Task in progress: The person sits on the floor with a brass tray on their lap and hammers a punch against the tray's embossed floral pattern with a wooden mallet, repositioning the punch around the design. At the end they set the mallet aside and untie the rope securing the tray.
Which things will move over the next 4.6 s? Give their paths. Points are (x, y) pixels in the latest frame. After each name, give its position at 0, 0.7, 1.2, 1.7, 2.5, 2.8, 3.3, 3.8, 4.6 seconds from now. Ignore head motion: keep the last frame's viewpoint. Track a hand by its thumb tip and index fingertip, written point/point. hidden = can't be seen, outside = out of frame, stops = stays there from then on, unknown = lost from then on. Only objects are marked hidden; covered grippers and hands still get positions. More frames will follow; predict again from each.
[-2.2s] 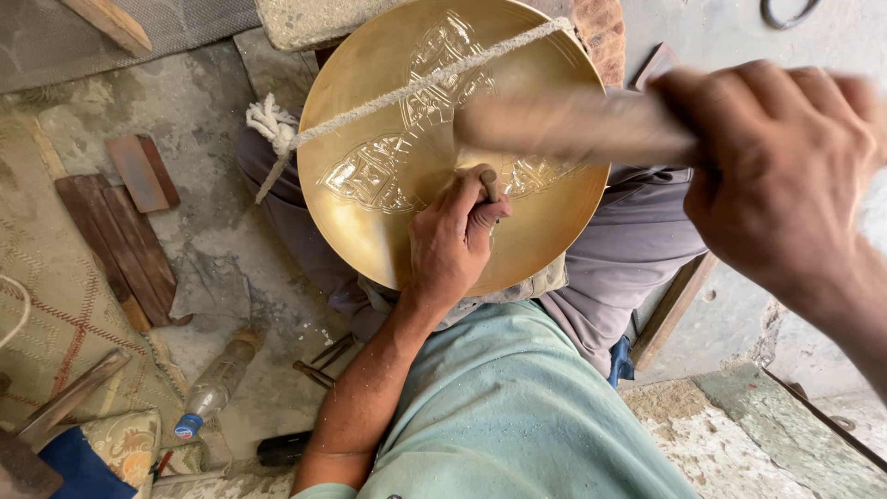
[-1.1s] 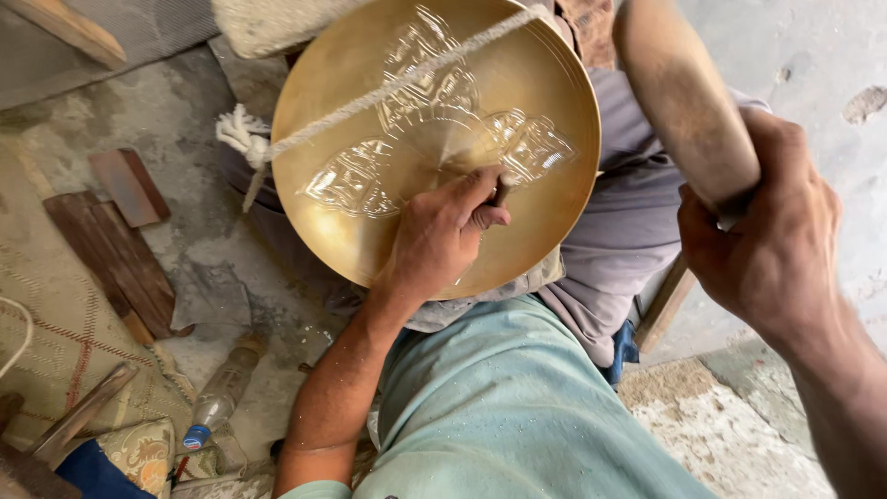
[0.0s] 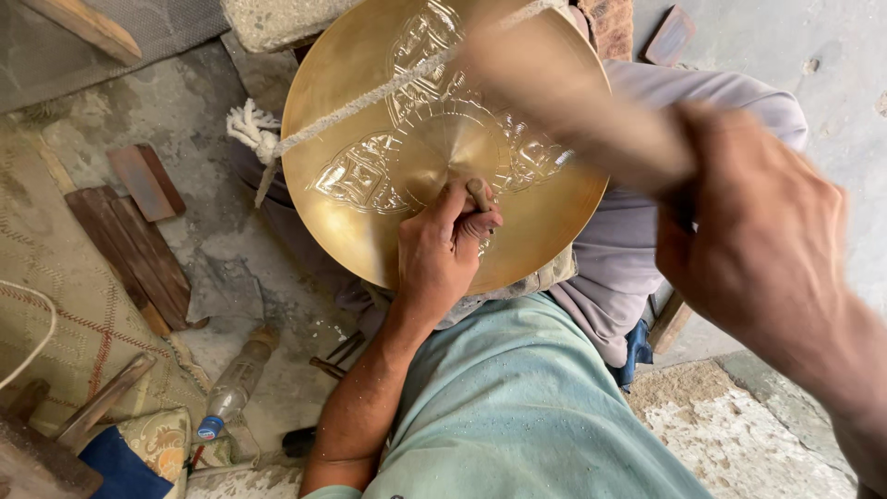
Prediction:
wooden mallet stick: (631, 141) (698, 111) (726, 121) (750, 147) (738, 188) (662, 242) (638, 251) (638, 216) (658, 226)
small metal punch: (480, 197) (483, 201) (492, 201) (501, 203) (517, 210) (521, 216) (523, 228) (491, 217) (491, 221)
left hand: (497, 208)/(481, 201) (500, 214)/(486, 204) (507, 219)/(492, 206) (508, 221)/(500, 200) (503, 222)/(524, 195) (499, 223)/(527, 210) (504, 234)/(528, 216) (493, 230)/(488, 204) (492, 233)/(489, 209)
right hand: (687, 182)/(686, 114) (681, 179)/(734, 126) (687, 184)/(748, 132) (687, 196)/(751, 159) (671, 254)/(730, 219) (684, 273)/(698, 234) (661, 282)/(671, 244) (663, 227)/(659, 184) (672, 243)/(667, 186)

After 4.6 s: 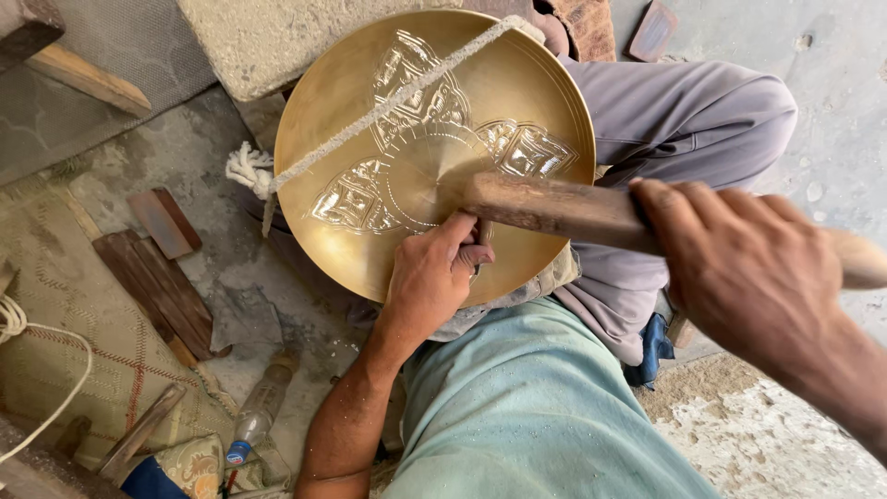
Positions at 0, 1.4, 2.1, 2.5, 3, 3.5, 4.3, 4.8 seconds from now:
wooden mallet stick: (644, 222) (698, 189) (644, 235) (614, 237) (615, 230) (885, 307) (776, 126) (470, 156)
small metal punch: (482, 231) (488, 233) (487, 232) (485, 232) (481, 233) (447, 240) (388, 253) (397, 252)
left hand: (484, 243)/(480, 220) (485, 251)/(486, 227) (488, 253)/(486, 226) (484, 253)/(476, 235) (480, 258)/(470, 240) outside (418, 244)/(400, 244) (422, 238)/(406, 239)
right hand: (661, 237)/(648, 182) (665, 244)/(732, 207) (662, 269)/(666, 201) (652, 275)/(647, 235) (669, 270)/(676, 259) (764, 278)/(821, 209) (714, 203)/(754, 180) (535, 125)/(485, 97)

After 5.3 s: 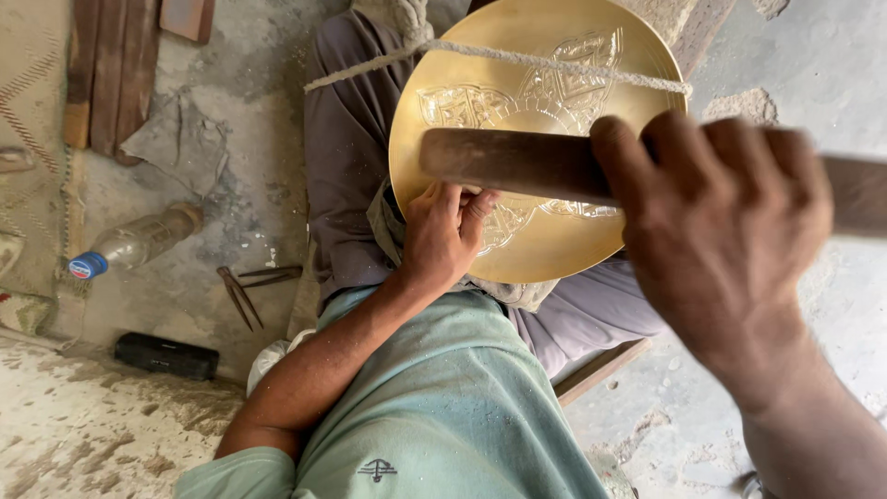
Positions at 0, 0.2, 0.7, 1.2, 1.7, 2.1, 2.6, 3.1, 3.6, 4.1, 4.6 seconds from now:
wooden mallet stick: (610, 169) (595, 163) (597, 95) (602, 95) (599, 154) (616, 120) (690, 119) (627, 144) (642, 161) (625, 161) (654, 128)
small metal punch: (470, 190) (468, 178) (475, 182) (472, 180) (476, 184) (479, 187) (482, 186) (485, 193) (487, 198) stops
left hand: (496, 193)/(481, 188) (494, 189)/(480, 182) (498, 193)/(483, 187) (497, 188)/(480, 181) (502, 195)/(488, 189) (504, 198)/(490, 189) (509, 195)/(488, 190) (508, 204)/(492, 196) (511, 208)/(501, 200) (511, 213)/(496, 203) (515, 214)/(498, 205)
right hand: (618, 142)/(628, 142) (642, 149)/(627, 143) (611, 155)/(640, 118) (602, 145)/(640, 115) (637, 150)/(642, 136) (638, 156)/(666, 125) (639, 153)/(675, 121) (647, 144)/(660, 120) (668, 155)/(680, 140) (669, 159)/(674, 137) (675, 167)/(694, 166)

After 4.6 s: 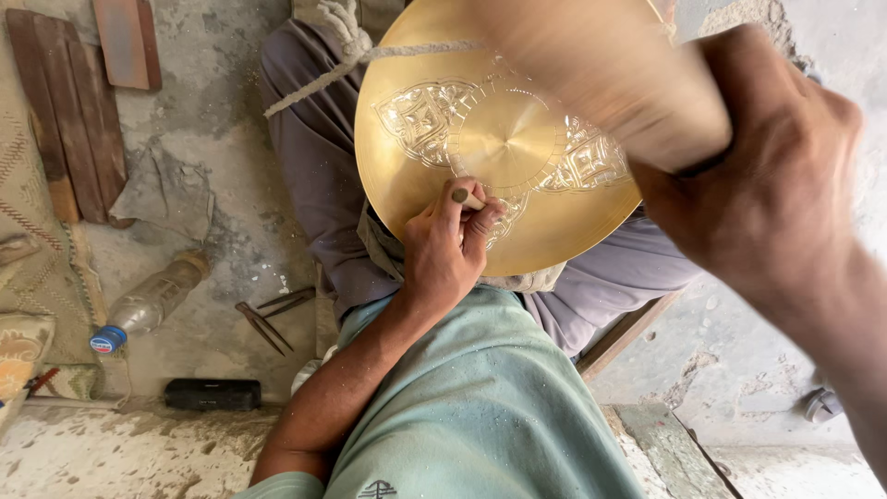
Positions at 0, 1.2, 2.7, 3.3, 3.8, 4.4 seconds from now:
wooden mallet stick: (631, 86) (682, 243) (627, 239) (683, 231) (704, 246) (754, 242)
small metal punch: (468, 200) (436, 175) (567, 192) (564, 190) (550, 190) (550, 191)
left hand: (501, 206)/(481, 199) (473, 193)/(449, 167) (544, 203)/(575, 187) (545, 203)/(570, 177) (533, 206)/(553, 179) (532, 208)/(559, 182)
right hand: (663, 126)/(684, 121) (699, 246)/(739, 233) (612, 301)/(669, 264) (630, 277)/(693, 264) (633, 274)/(673, 272) (632, 278)/(660, 279)

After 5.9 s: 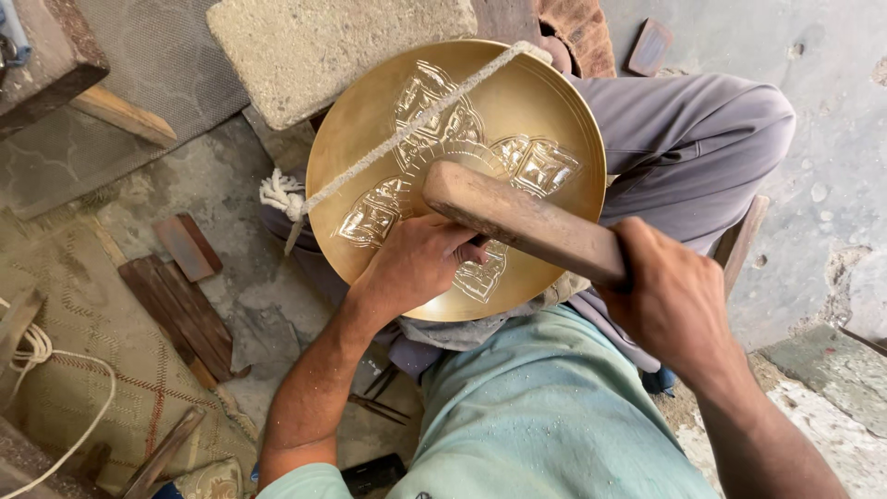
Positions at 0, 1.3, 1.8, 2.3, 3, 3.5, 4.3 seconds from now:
wooden mallet stick: (568, 240) (546, 247) (624, 148) (571, 128) (550, 125) (501, 136) (486, 173)
small metal punch: (480, 240) (470, 245) (369, 238) (409, 212) (411, 212) (407, 215) (407, 230)
left hand: (473, 250)/(488, 225) (467, 254)/(472, 233) (401, 243)/(386, 239) (427, 229)/(401, 203) (430, 229)/(404, 214) (428, 230)/(406, 216) (422, 239)/(399, 221)
right hand: (589, 271)/(616, 244) (568, 288)/(604, 259) (593, 252)/(630, 198) (572, 209)/(588, 135) (574, 178)/(553, 108) (566, 156)/(530, 116) (549, 158)/(504, 129)

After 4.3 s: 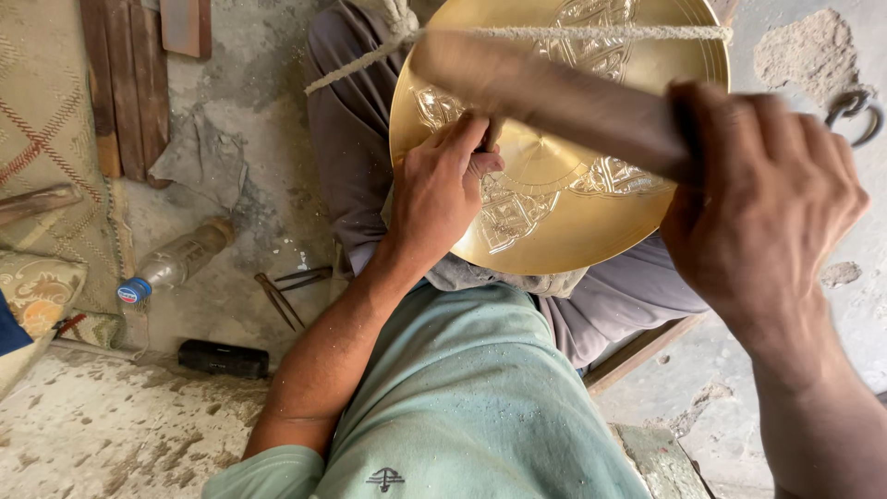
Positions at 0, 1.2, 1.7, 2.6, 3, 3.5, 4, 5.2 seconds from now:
wooden mallet stick: (631, 125) (599, 97) (622, 137) (643, 131) (571, 119) (600, 157) (629, 172) (605, 138)
small metal punch: (492, 134) (476, 145) (472, 159) (459, 165) (446, 166) (463, 169) (480, 173) (472, 166)
left hand: (497, 154)/(494, 120) (493, 164)/(478, 146) (493, 171)/(474, 168) (485, 173)/(462, 162) (478, 179)/(461, 177) (477, 184)/(456, 178) (493, 184)/(476, 166) (488, 188)/(470, 167)
right hand: (701, 148)/(695, 90) (724, 149)/(717, 60) (676, 158)/(691, 85) (683, 138)/(665, 76) (671, 143)/(652, 72) (634, 148)/(611, 99) (684, 185)/(673, 143) (668, 160)/(666, 113)

